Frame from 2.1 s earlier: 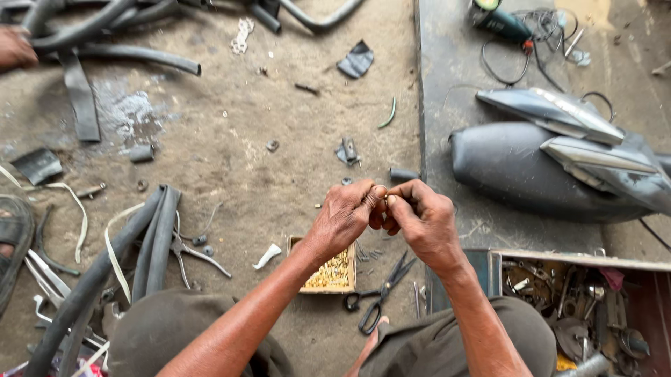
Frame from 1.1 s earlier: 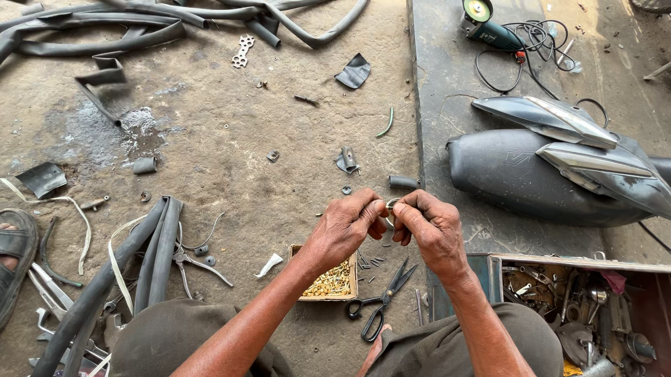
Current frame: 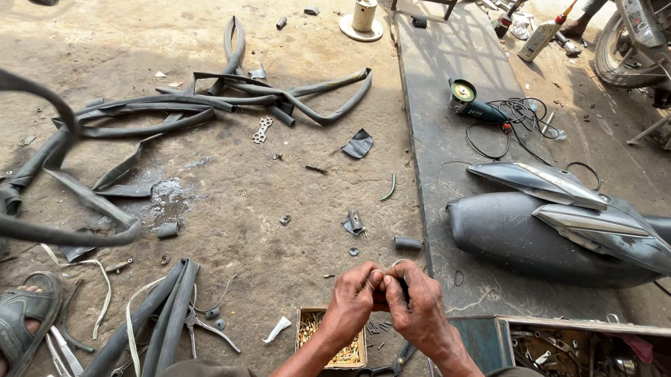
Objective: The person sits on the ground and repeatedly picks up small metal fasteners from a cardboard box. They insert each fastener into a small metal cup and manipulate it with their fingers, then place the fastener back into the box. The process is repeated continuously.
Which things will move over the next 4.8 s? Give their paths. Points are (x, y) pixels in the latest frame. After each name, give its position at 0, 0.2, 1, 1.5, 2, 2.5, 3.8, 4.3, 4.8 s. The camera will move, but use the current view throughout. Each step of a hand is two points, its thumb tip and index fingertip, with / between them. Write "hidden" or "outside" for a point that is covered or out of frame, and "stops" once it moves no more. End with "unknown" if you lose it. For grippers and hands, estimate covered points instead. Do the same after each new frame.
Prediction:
small metal valve pin: hidden hidden (392, 266) (392, 270) (394, 276) (394, 285) (344, 257) (329, 279) (325, 272)
left hand: (380, 275)/(385, 286) (380, 265)/(378, 278) (385, 263)/(385, 268) (385, 266)/(388, 280) (387, 272)/(394, 283) (388, 278)/(392, 290) (340, 256)/(338, 261) (328, 273)/(326, 269) (326, 300)/(324, 302)
right hand: (390, 280)/(392, 282) (390, 268)/(390, 271) (407, 268)/(402, 270) (404, 273)/(403, 270) (403, 279)/(404, 273) (403, 289)/(407, 285) (395, 264)/(394, 260) (373, 312)/(371, 310) (362, 307)/(364, 309)

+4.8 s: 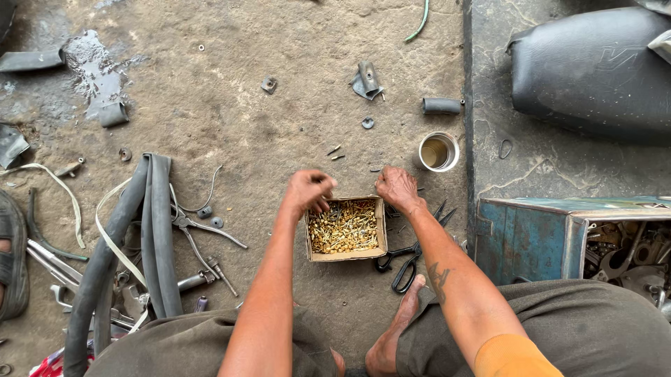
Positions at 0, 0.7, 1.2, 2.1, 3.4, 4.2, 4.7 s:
left hand: (337, 178)/(336, 180) (338, 225)/(342, 217) (340, 226)/(346, 219) (330, 231)/(333, 228) (353, 212)/(349, 212) (355, 216)/(360, 206) (350, 204)/(349, 202)
right hand: (377, 180)/(380, 181) (374, 170)/(379, 164) (423, 142)/(424, 141) (435, 142)/(432, 137) (428, 156)/(427, 150) (430, 137)/(430, 129) (408, 188)/(411, 185)

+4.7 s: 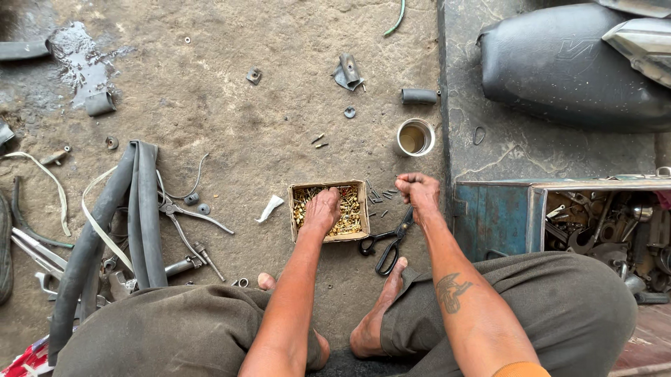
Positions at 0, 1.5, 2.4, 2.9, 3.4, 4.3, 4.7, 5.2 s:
small metal valve pin: hidden hidden (366, 128) (416, 125) (425, 122) (424, 112) (431, 115) (433, 117)
tiny black rubber valve sleeve: (399, 192) (382, 166) (404, 130) (437, 127) (441, 121) (436, 113) (440, 115) (440, 117)
left hand: (336, 195)/(335, 193) (352, 223)/(357, 218) (363, 134)/(366, 122) (404, 132)/(411, 115) (414, 124)/(421, 116) (413, 116)/(419, 105) (417, 120)/(423, 109) (419, 120)/(425, 112)
right hand: (392, 179)/(394, 175) (383, 166)/(384, 162) (419, 137)/(413, 119) (453, 136)/(454, 121) (451, 124)/(453, 114) (449, 120)/(447, 109) (452, 119)/(444, 115) (451, 121)/(443, 118)

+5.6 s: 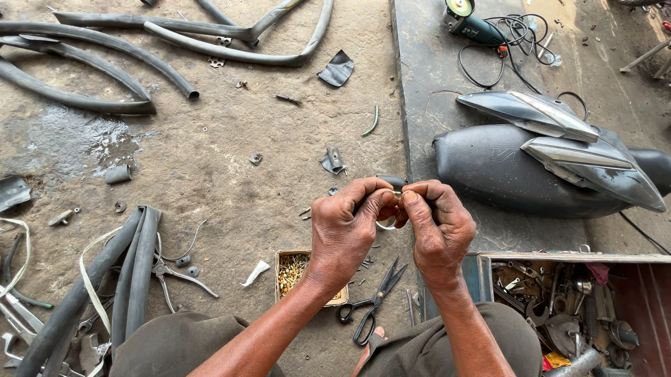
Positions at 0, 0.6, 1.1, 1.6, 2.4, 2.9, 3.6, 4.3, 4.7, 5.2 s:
small metal valve pin: (397, 194) (399, 192) (395, 195) (393, 196) (380, 194) (374, 193) (376, 197) (377, 201) stops
tiny black rubber valve sleeve: (401, 194) hidden hidden (402, 196) (385, 194) (377, 193) hidden hidden hidden hidden
left hand: (387, 195)/(393, 191) (391, 193)/(396, 189) (388, 192)/(397, 192) (377, 194)/(386, 188) (368, 195)/(375, 196) (365, 192)/(367, 193) (363, 206)/(372, 216) (371, 199)/(375, 202) (370, 202)/(375, 207) (371, 211)/(377, 222)
right hand: (412, 196)/(407, 192) (414, 193)/(406, 190) (405, 196)/(400, 196) (403, 203)/(403, 193) (380, 201)/(379, 203) (382, 197)/(379, 196) (377, 212)/(376, 215) (389, 198)/(383, 203) (387, 206)/(384, 205) (384, 216)/(384, 217)

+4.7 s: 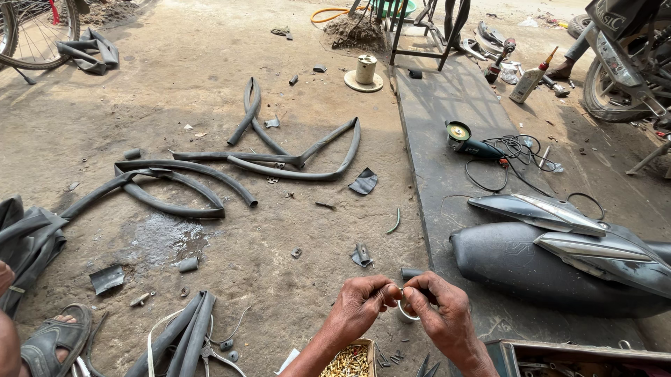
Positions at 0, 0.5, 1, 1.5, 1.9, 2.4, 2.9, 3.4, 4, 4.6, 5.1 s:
small metal valve pin: (401, 290) (399, 291) (397, 293) (395, 294) (393, 295) (397, 304) (395, 298) (393, 292) (397, 296) (399, 302) (396, 307)
left hand: (393, 288)/(398, 294) (395, 296)/(401, 308) (391, 300)/(398, 312) (388, 288)/(394, 307) (386, 290)/(384, 294) (390, 300)/(393, 312) (385, 309)/(388, 320) (386, 283)/(391, 300) (389, 292)/(394, 300) (390, 296)/(389, 307) (387, 305)/(390, 313)
right hand: (409, 291)/(406, 291) (406, 301)/(406, 302) (400, 307)/(401, 309) (406, 299)/(401, 296) (403, 296)/(403, 295) (405, 306)/(406, 303) (398, 313)/(399, 311) (404, 294)/(400, 293) (405, 295)/(403, 297) (407, 302)/(406, 302) (400, 308)/(401, 307)

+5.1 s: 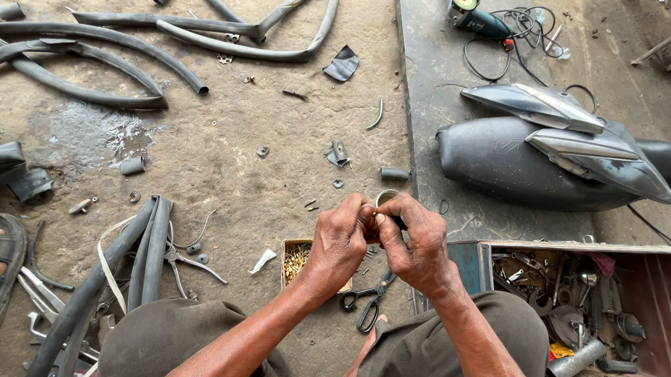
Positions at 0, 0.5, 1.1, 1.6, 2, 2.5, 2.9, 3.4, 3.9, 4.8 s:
small metal valve pin: (375, 214) (374, 198) (377, 200) (378, 213) (378, 199) (379, 181) (370, 197) stops
tiny black rubber valve sleeve: (379, 203) (377, 199) (381, 200) (382, 194) (383, 189) (384, 183) (375, 199) stops
left hand: (366, 211)/(368, 219) (370, 189)/(366, 207) (368, 196)/(364, 204) (367, 208)/(366, 212) (369, 209)/(364, 218) (365, 171)/(367, 189) (362, 202)/(367, 186) (366, 202)/(366, 195) (368, 197)/(369, 193) (362, 196)/(365, 200)
right hand: (380, 215)/(381, 214) (383, 203)/(381, 199) (386, 204)/(385, 199) (383, 215)/(386, 215) (383, 213)/(381, 216) (390, 186)/(383, 189) (385, 201)/(380, 210) (387, 196)/(380, 205) (382, 196)/(380, 195) (384, 202)/(386, 196)

